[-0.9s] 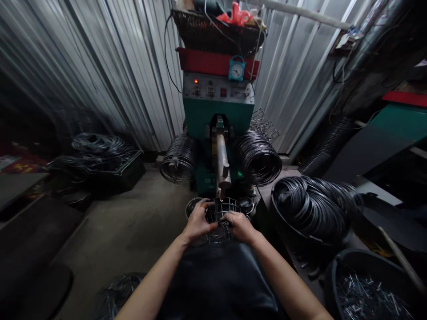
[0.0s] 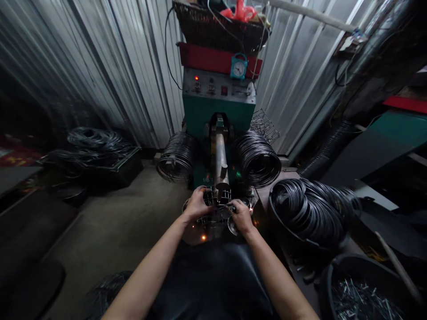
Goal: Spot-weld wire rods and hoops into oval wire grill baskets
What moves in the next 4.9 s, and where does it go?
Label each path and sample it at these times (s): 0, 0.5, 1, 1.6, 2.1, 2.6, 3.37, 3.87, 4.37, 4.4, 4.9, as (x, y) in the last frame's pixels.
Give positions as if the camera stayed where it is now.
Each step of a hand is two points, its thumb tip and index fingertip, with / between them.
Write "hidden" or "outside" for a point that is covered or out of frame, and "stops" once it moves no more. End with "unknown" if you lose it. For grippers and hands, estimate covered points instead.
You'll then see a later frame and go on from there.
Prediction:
oval wire grill basket: (218, 207) (217, 205) (215, 204) (217, 229) (222, 233) (220, 239) (218, 224) (215, 220) (218, 219) (218, 219) (218, 211)
metal welding jig with round rings: (218, 210) (218, 208) (221, 209) (224, 220) (223, 224) (221, 226) (219, 214) (217, 210) stops
bunch of short wire rods: (232, 208) (231, 206) (249, 241) (258, 261) (235, 231) (229, 245) hidden hidden hidden hidden hidden
left hand: (214, 207)/(211, 191) (216, 203)/(211, 189) (204, 215)/(194, 193) (206, 238)/(198, 217) (215, 245)/(216, 223) (214, 246)/(213, 222) (210, 231)/(210, 210) unknown
right hand: (228, 207)/(225, 206) (227, 203)/(225, 203) (246, 231)/(248, 230) (251, 255)/(250, 255) (231, 240)/(230, 235) (227, 253)/(219, 243) (224, 234)/(216, 230) (223, 222)/(215, 219) (225, 220)/(216, 218) (226, 219)/(216, 218) (225, 213)/(217, 210)

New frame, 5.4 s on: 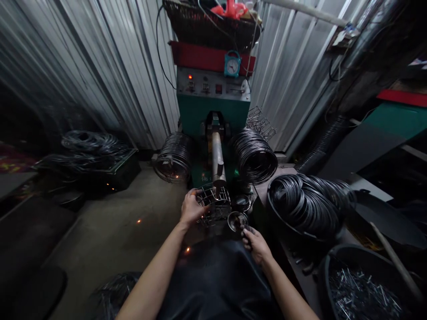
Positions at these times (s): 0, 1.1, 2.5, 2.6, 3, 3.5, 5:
oval wire grill basket: (213, 204) (215, 205) (218, 230) (218, 228) (218, 223) (216, 216) (214, 204)
metal welding jig with round rings: (220, 206) (219, 210) (219, 215) (219, 214) (218, 212) (217, 210) (219, 208)
bunch of short wire rods: (245, 231) (262, 265) hidden hidden hidden hidden (250, 250)
left hand: (208, 205)/(203, 192) (211, 205)/(202, 189) (207, 238)/(211, 215) (208, 236)/(211, 214) (209, 230)/(211, 209) (209, 219)/(213, 202) (209, 204)/(209, 189)
right hand: (241, 229)/(242, 230) (252, 260)/(251, 256) (224, 238)/(216, 233) (224, 239)/(216, 230) (226, 233)/(215, 227) (224, 219)/(215, 216) (247, 240)/(248, 240)

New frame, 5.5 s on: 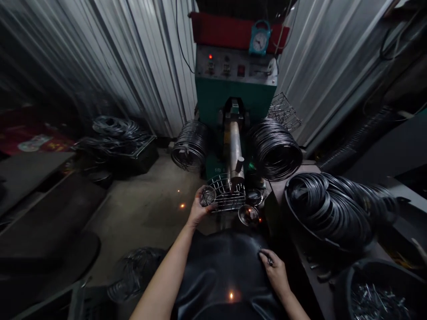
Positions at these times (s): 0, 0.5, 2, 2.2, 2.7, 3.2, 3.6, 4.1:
oval wire grill basket: (225, 194) (228, 224) (234, 227) (234, 229) (233, 225) (233, 220) (233, 219) (231, 217)
metal welding jig with round rings: (232, 198) (231, 211) (233, 214) (231, 214) (232, 212) (232, 206) stops
bunch of short wire rods: (268, 259) (245, 230) (255, 235) (249, 238) (243, 233) hidden hidden hidden
left hand: (217, 204)/(206, 187) (218, 233)/(216, 210) (233, 240)/(234, 219) (234, 242)/(234, 220) (226, 233)/(226, 210) (225, 227)/(225, 205) (224, 226)/(226, 205) (221, 220)/(224, 200)
right hand: (260, 253)/(259, 251) (241, 240)/(235, 237) (247, 232)/(249, 232) (243, 238)/(242, 236) (239, 237)/(230, 227) (237, 233)/(228, 223) (237, 230)/(229, 225) (235, 226)/(226, 220)

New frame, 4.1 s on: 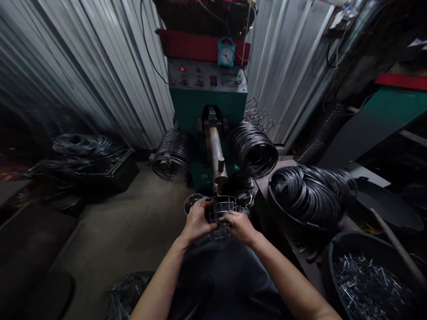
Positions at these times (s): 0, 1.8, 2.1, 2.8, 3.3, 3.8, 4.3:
oval wire grill basket: (221, 218) hidden (214, 197) (215, 206) (219, 225) (223, 228) (224, 231)
metal welding jig with round rings: (220, 206) hidden (222, 202) (222, 207) (223, 215) (223, 214) (223, 218)
bunch of short wire rods: hidden (261, 239) (263, 233) (262, 247) (259, 248) (237, 225) (234, 233)
right hand: (226, 225)/(217, 222) (259, 230)/(261, 230) (257, 232)/(258, 230) (255, 245)/(253, 244) (255, 246)/(252, 245) (234, 238)/(234, 228) (229, 235)/(222, 234)

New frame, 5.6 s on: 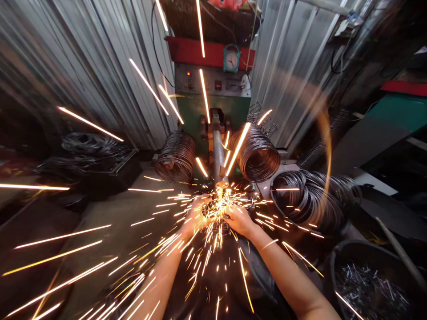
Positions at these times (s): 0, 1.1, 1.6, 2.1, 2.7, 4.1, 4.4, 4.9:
oval wire grill basket: (218, 214) (219, 209) (217, 203) (214, 199) (209, 217) (220, 224) (219, 220) (218, 214)
bunch of short wire rods: hidden hidden (253, 240) (265, 245) (252, 247) hidden hidden hidden
left hand: (216, 218)/(211, 200) (214, 209)/(209, 193) (212, 202)/(205, 189) (207, 213)/(194, 192) (198, 228)/(188, 209) (211, 231)/(212, 210) (212, 223)/(211, 204) (212, 215)/(211, 198)
right hand: (222, 218)/(218, 216) (224, 208)/(221, 200) (251, 241)/(251, 237) (264, 234)/(263, 232) (246, 248)/(242, 243) (223, 231)/(217, 229) (223, 223)/(218, 221) (222, 213)/(217, 211)

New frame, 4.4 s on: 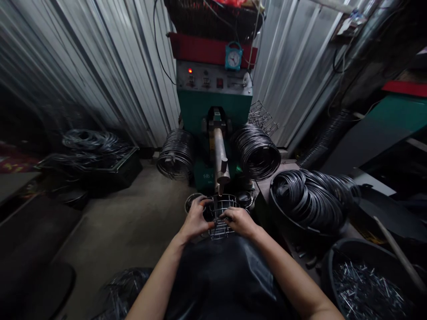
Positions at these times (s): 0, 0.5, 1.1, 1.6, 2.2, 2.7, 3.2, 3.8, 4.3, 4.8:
oval wire grill basket: (220, 217) (218, 211) (218, 201) (217, 197) (212, 201) (219, 211) (218, 212) (219, 208) (219, 212) (133, 309)
metal welding jig with round rings: (220, 206) (219, 205) (222, 204) (223, 202) (219, 206) (221, 207) (222, 207) (220, 201) (218, 203) (210, 215)
bunch of short wire rods: hidden hidden (241, 217) (261, 243) (260, 247) (261, 258) hidden hidden hidden hidden
left hand: (212, 220)/(212, 201) (213, 212)/(212, 195) (213, 204)/(209, 188) (211, 203)/(205, 185) (205, 208)/(191, 194) (207, 223)/(196, 203) (203, 219)/(196, 201) (212, 181)/(209, 185) (197, 216)/(197, 213) (125, 279)/(136, 279)
right hand: (224, 220)/(218, 218) (223, 211)/(218, 208) (234, 216)/(233, 213) (260, 231)/(260, 230) (252, 244)/(252, 241) (256, 248)/(255, 241) unknown

